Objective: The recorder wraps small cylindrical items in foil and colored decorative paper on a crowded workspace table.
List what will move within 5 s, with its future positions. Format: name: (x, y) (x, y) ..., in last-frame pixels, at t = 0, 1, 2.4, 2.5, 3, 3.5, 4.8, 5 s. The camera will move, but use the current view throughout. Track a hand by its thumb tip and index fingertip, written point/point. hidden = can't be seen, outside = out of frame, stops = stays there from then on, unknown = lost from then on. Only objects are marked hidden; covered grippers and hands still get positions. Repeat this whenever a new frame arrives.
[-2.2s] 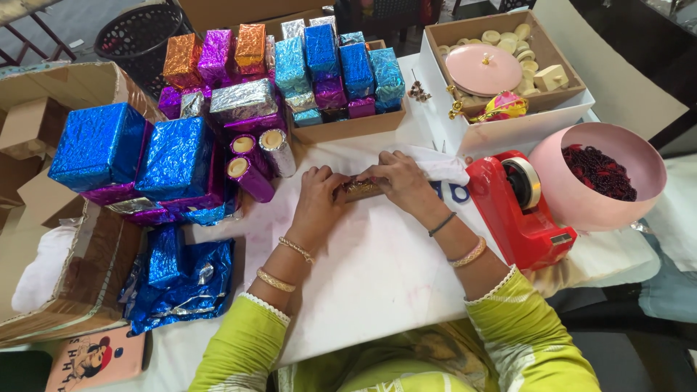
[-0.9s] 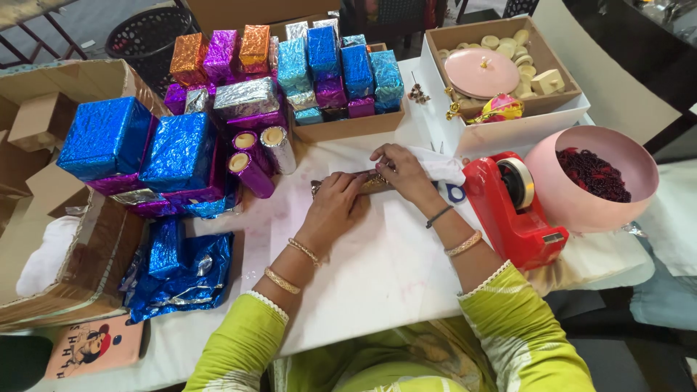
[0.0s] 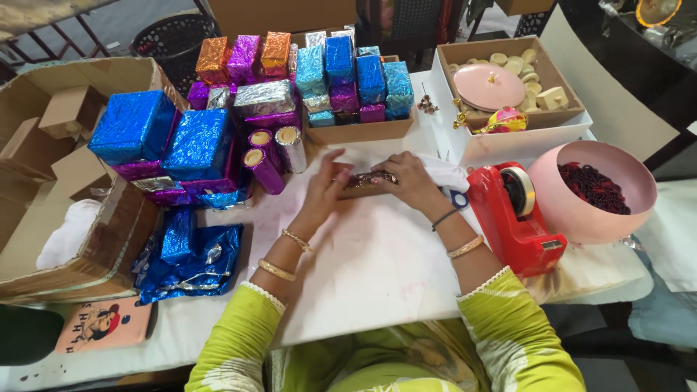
brown foil-wrapped cylinder: (364, 184) (370, 161) (379, 174) stops
left hand: (346, 175)/(344, 154) (373, 185)/(358, 158) (370, 175)/(359, 156) (370, 175)/(363, 157) (370, 176)/(371, 162) stops
right hand: (376, 180)/(376, 168) (392, 151)/(403, 132) (381, 183)/(379, 150) stops

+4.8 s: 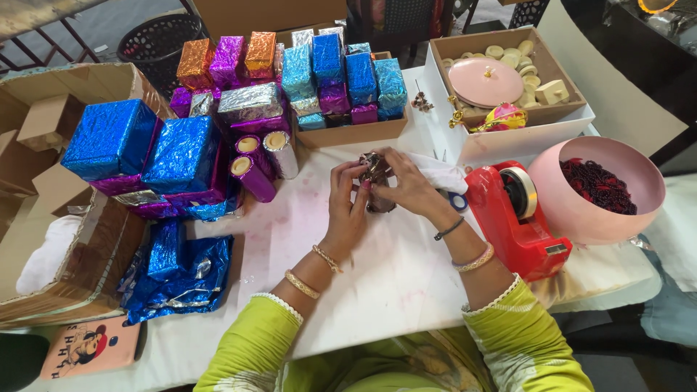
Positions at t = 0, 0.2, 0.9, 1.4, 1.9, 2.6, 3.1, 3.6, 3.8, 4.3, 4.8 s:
left hand: (365, 183)/(367, 167) (366, 183)/(367, 168) (366, 185)/(366, 168) (366, 187)/(368, 169) (368, 187)/(358, 159) (366, 261)/(356, 248) unknown
right hand: (374, 188)/(374, 153) (375, 188)/(373, 153) (374, 188)/(372, 154) (374, 188)/(375, 156) (375, 191)/(381, 152) (374, 192)/(383, 157) (376, 198)/(381, 161) (378, 203)/(379, 166) (376, 204)/(377, 168) (376, 199)/(380, 164) (382, 183)/(384, 162)

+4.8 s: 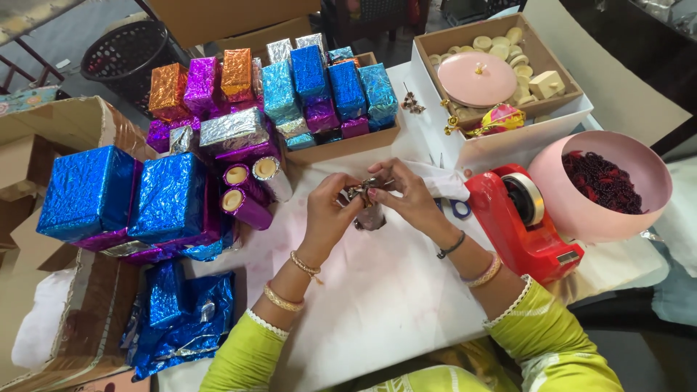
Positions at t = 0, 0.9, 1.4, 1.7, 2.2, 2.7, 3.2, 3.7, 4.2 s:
left hand: (361, 195)/(357, 186) (363, 197)/(350, 189) (358, 197)/(352, 192) (361, 199)/(357, 192) (370, 215)/(369, 202) (371, 213)/(368, 204) (361, 218)/(372, 203) (362, 217)/(372, 203) (371, 213)/(362, 194)
right hand: (371, 196)/(370, 173) (374, 193)/(381, 171) (372, 194)/(372, 173) (372, 195)/(367, 170) (377, 196)/(360, 175) (380, 195)/(375, 186) (385, 196)/(382, 187) (386, 192)/(379, 181) (384, 197)/(377, 190)

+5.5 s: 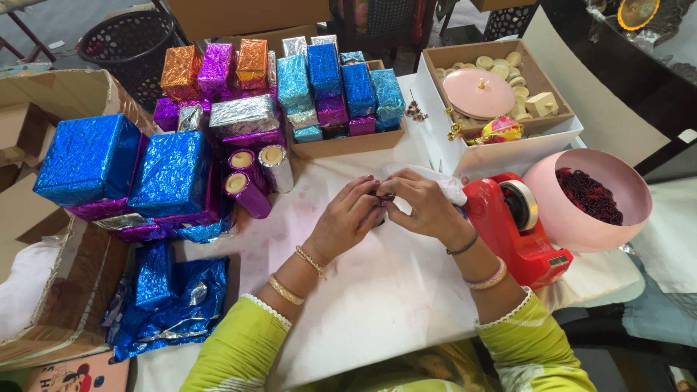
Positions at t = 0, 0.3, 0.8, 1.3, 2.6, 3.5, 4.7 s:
piece of clear tape: hidden hidden hidden hidden (554, 241) (556, 242) (555, 277)
right hand: (386, 203)/(384, 193) (387, 207)/(381, 190) (397, 183)/(399, 170) (391, 187)/(391, 176) (558, 242)/(563, 240) (558, 242)/(566, 242) (558, 272)/(562, 271)

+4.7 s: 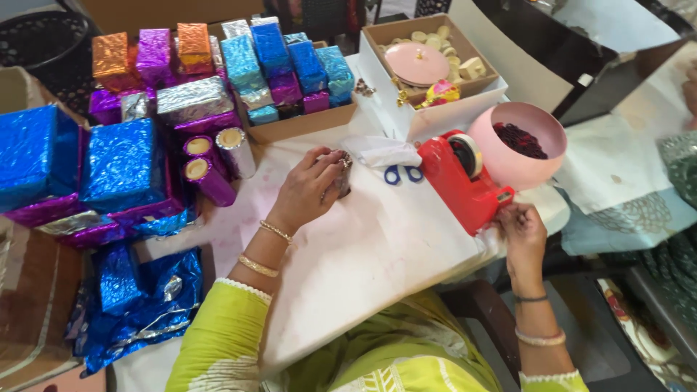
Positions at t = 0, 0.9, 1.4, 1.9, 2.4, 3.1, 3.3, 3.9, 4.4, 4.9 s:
brown foil-wrapped cylinder: (341, 174) (340, 179) (340, 179) (341, 179) (341, 179) (342, 173) (341, 171) (327, 163) (328, 167) (288, 151)
piece of clear tape: (501, 216) (336, 160) (334, 157) (334, 157) (338, 157) (345, 154) (345, 151) hidden hidden hidden
left hand: (333, 183)/(341, 165) (333, 195)/(341, 170) (333, 197)/(340, 170) (333, 200)/(340, 178) (330, 197)/(337, 168) (331, 189)/(339, 160) (333, 188)/(337, 155) (333, 169)/(312, 140) (333, 172)/(319, 157) (266, 148)/(255, 150)
right hand: (503, 211)/(506, 209) (340, 160)/(344, 156) (338, 161)/(343, 162) (339, 164)/(342, 158) (341, 164)/(349, 154) (344, 161)/(350, 153) (344, 157)/(350, 154) (354, 140)/(352, 151) (350, 145)/(348, 150) (323, 199)/(334, 194)

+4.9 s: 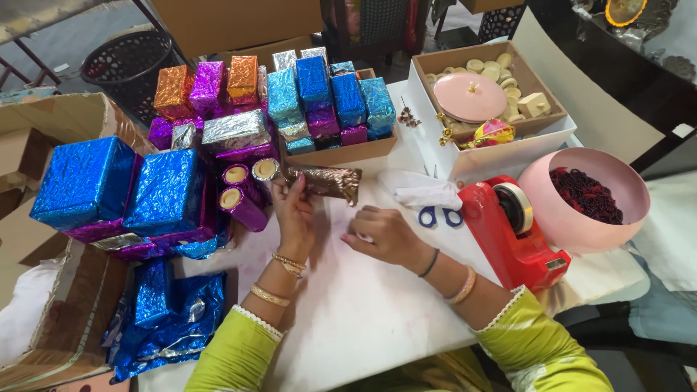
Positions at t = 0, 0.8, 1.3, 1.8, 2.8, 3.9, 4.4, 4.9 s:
brown foil-wrapped cylinder: (321, 182) (355, 200) (358, 200) (364, 202) (360, 205) stops
left hand: (300, 178)/(290, 179) (337, 203)/(344, 207) (347, 206)/(347, 178) (359, 204)/(354, 178) (354, 206)/(353, 185) (358, 214)/(358, 195) (359, 211)/(351, 196) (357, 207)/(342, 197)
right hand: (349, 237)/(361, 233) (350, 224)/(354, 195) (354, 226)/(358, 186) (367, 205)/(370, 178) (363, 211)/(358, 193) (367, 206)/(369, 198) stops

